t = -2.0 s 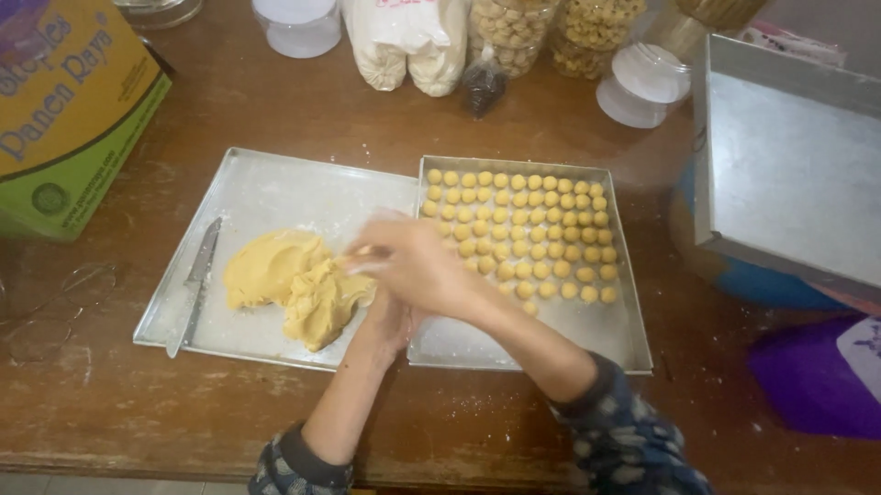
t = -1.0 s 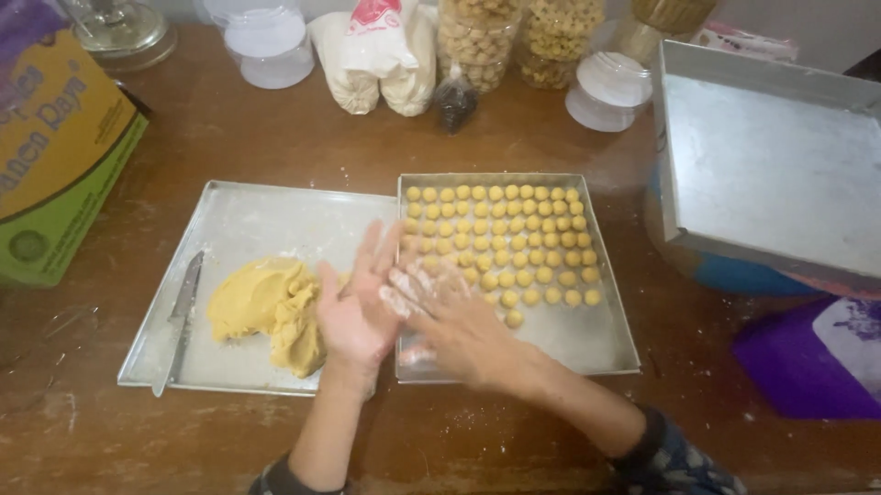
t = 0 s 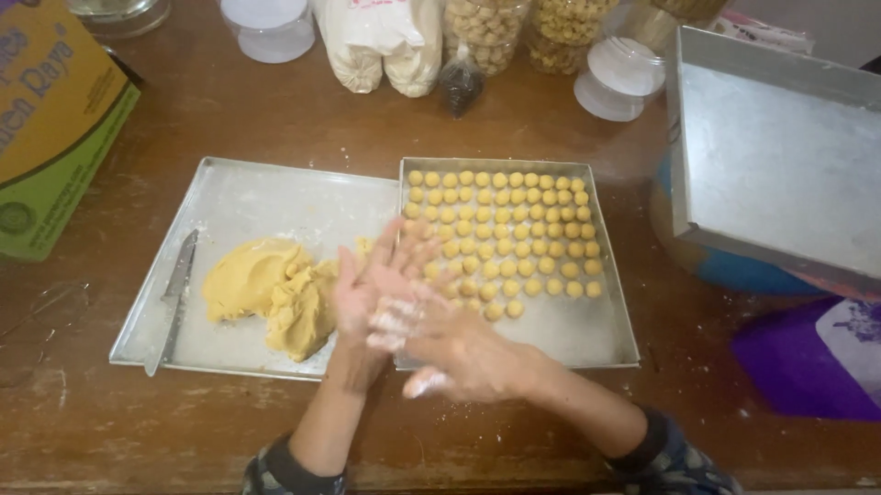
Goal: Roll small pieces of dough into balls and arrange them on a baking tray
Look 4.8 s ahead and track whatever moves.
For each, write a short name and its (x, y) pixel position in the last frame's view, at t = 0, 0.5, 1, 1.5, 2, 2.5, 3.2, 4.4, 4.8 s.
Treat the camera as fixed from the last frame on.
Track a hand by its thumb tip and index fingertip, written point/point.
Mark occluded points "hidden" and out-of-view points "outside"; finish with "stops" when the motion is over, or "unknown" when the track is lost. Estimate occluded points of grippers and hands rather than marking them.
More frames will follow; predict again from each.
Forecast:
small yellow dough ball: hidden (415, 285) (446, 275) (551, 284) (543, 309) (544, 307) hidden hidden hidden
left hand: (333, 247)/(399, 216) (364, 249)/(422, 230) (397, 254)/(465, 251) (391, 257)/(436, 241) (385, 257)/(425, 242) (387, 257)/(423, 241) (395, 244)/(418, 226) (411, 256)/(420, 233) (416, 263)/(423, 240)
right hand: (381, 397)/(372, 351) (412, 309)/(406, 272) (435, 296)/(438, 265) (547, 296)/(550, 270) (546, 320)/(543, 308) (557, 312)/(548, 312) (317, 293)/(302, 259) (314, 298)/(299, 279) (332, 246)/(312, 208)

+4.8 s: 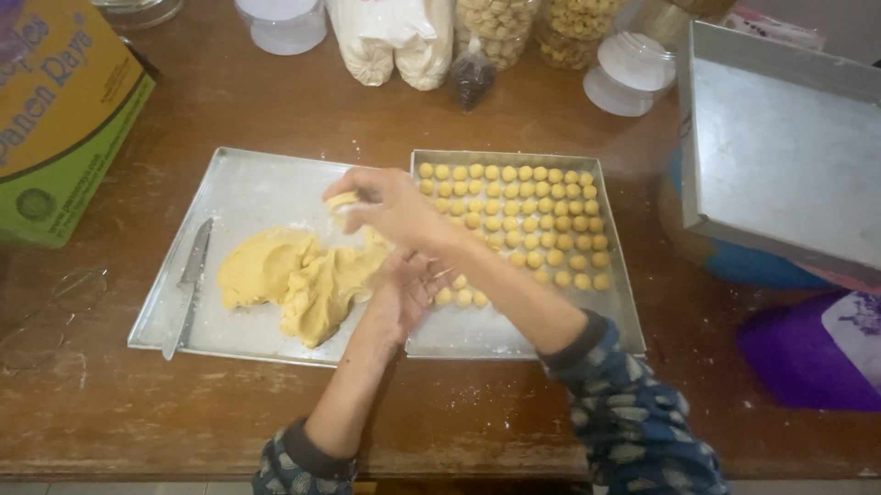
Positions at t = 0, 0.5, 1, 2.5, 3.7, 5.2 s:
small yellow dough ball: (341, 201) (442, 244) (438, 246) (440, 254) (442, 247) (422, 261)
left hand: (426, 252)/(432, 229) (436, 263)/(437, 237) (435, 256)/(442, 232) (425, 255)/(433, 235) (428, 246)/(449, 239) (426, 235)/(428, 213)
right hand: (345, 233)/(326, 195) (444, 258)/(441, 230) (441, 258)/(446, 250) (439, 285)/(424, 224) (441, 267)/(449, 253) (302, 323)/(277, 300)

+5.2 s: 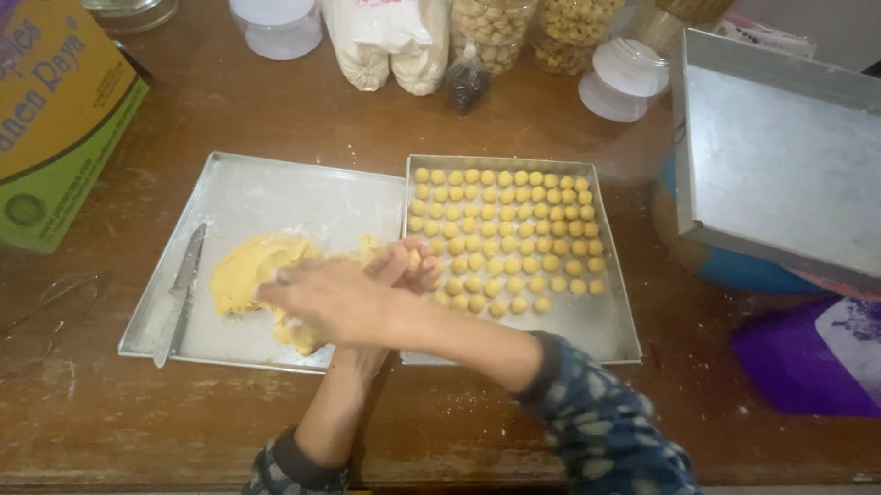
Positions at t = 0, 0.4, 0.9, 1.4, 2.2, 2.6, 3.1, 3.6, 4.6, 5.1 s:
small yellow dough ball: (413, 260) hidden hidden hidden hidden (481, 263) (485, 265) (500, 260) (527, 252) (564, 296)
left hand: (417, 234)/(420, 212) (390, 228)/(432, 199) (382, 213)/(445, 182) (389, 226)/(465, 213) (388, 225)/(457, 208) (473, 248)/(496, 240) (478, 248)/(499, 265) (383, 225)/(450, 199) (434, 237)/(475, 223) (389, 238)/(424, 222)
right hand: (291, 321)/(266, 298) (426, 308)/(413, 246) (447, 342)/(420, 308) (444, 319)/(429, 272) (448, 316)/(429, 278) (472, 282)/(472, 246) (469, 288)/(475, 251) (447, 333)/(432, 280) (515, 268)/(532, 249) (561, 309)/(559, 297)

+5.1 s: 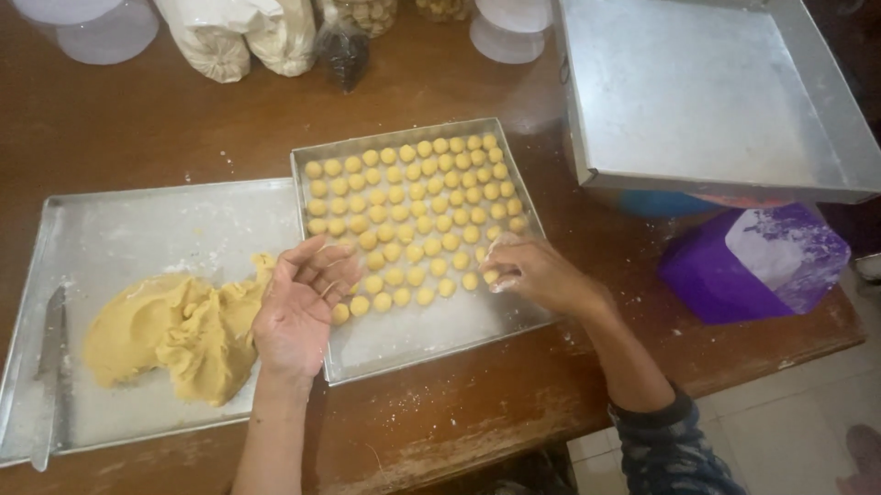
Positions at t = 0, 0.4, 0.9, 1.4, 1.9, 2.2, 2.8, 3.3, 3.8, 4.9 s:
left hand: (274, 270)/(315, 239) (277, 271)/(316, 242) (280, 272)/(314, 243) (281, 271)/(314, 244) (280, 271)/(312, 245) (280, 270)/(311, 245) (320, 261)/(330, 239) (344, 259)/(342, 238) (351, 272)/(350, 253) (267, 263)/(308, 251)
right hand: (490, 291)/(487, 278) (486, 294)/(488, 283) (489, 281)/(482, 292) (494, 289)/(496, 282) (484, 277)/(480, 283) (477, 281)/(462, 297) (425, 289)/(405, 285) (226, 334)/(189, 295) (260, 314)/(199, 300) (319, 255)/(286, 234)

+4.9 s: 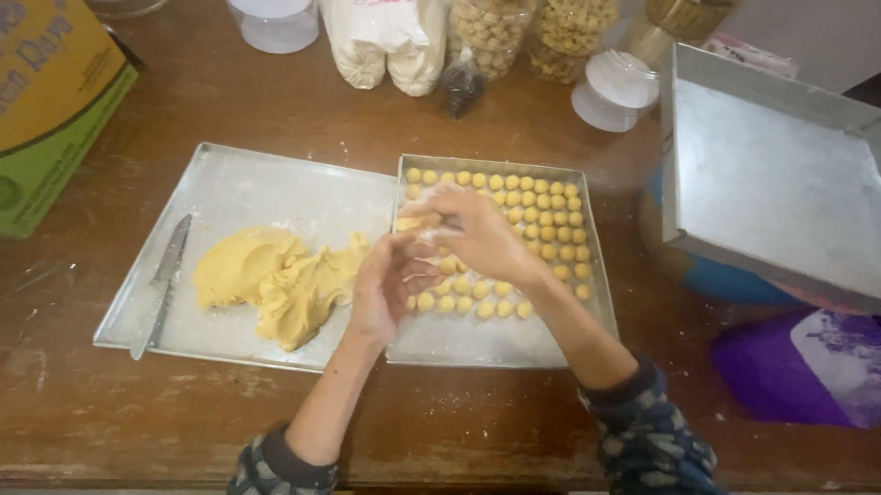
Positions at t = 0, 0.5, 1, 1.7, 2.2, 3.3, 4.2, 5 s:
small yellow dough ball: (409, 224) (431, 255) (431, 263) (437, 260) (451, 223) hidden hidden (444, 281)
left hand: (385, 237)/(416, 237) (419, 252)/(419, 239) (429, 260)/(427, 249) (418, 250)/(427, 237) (393, 243)/(396, 230) (352, 240)/(429, 231) (355, 245)/(418, 218) (432, 264)/(461, 265)
right hand: (427, 242)/(409, 217) (437, 268)/(432, 248) (441, 262)/(436, 256) (434, 272)/(432, 255) (450, 233)/(442, 204) (401, 335)/(399, 282) (408, 336)/(400, 296) (424, 302)/(436, 266)

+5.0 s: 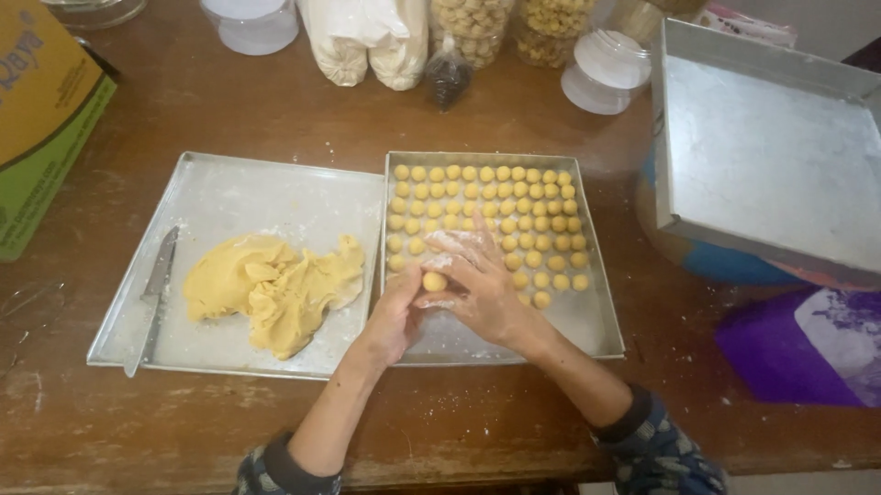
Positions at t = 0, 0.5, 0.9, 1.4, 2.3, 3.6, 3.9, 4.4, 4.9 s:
small yellow dough ball: (434, 281) (436, 278) hidden hidden (536, 258) (573, 300) (569, 300) hidden hidden
left hand: (420, 263)/(451, 263) (425, 253)/(454, 253) (345, 249)/(415, 220) (346, 245)/(403, 224) (409, 259)/(452, 245) (393, 254)/(415, 239) (396, 252)/(414, 239) (433, 262)/(438, 248) (431, 270)/(434, 256)
right hand: (414, 303)/(424, 266) (426, 300)/(427, 268) (390, 364)/(368, 305) (412, 350)/(386, 309) (525, 279)/(531, 244) (580, 302)/(569, 299) (578, 300)/(570, 296) (371, 265)/(350, 236) (359, 252)/(345, 247)

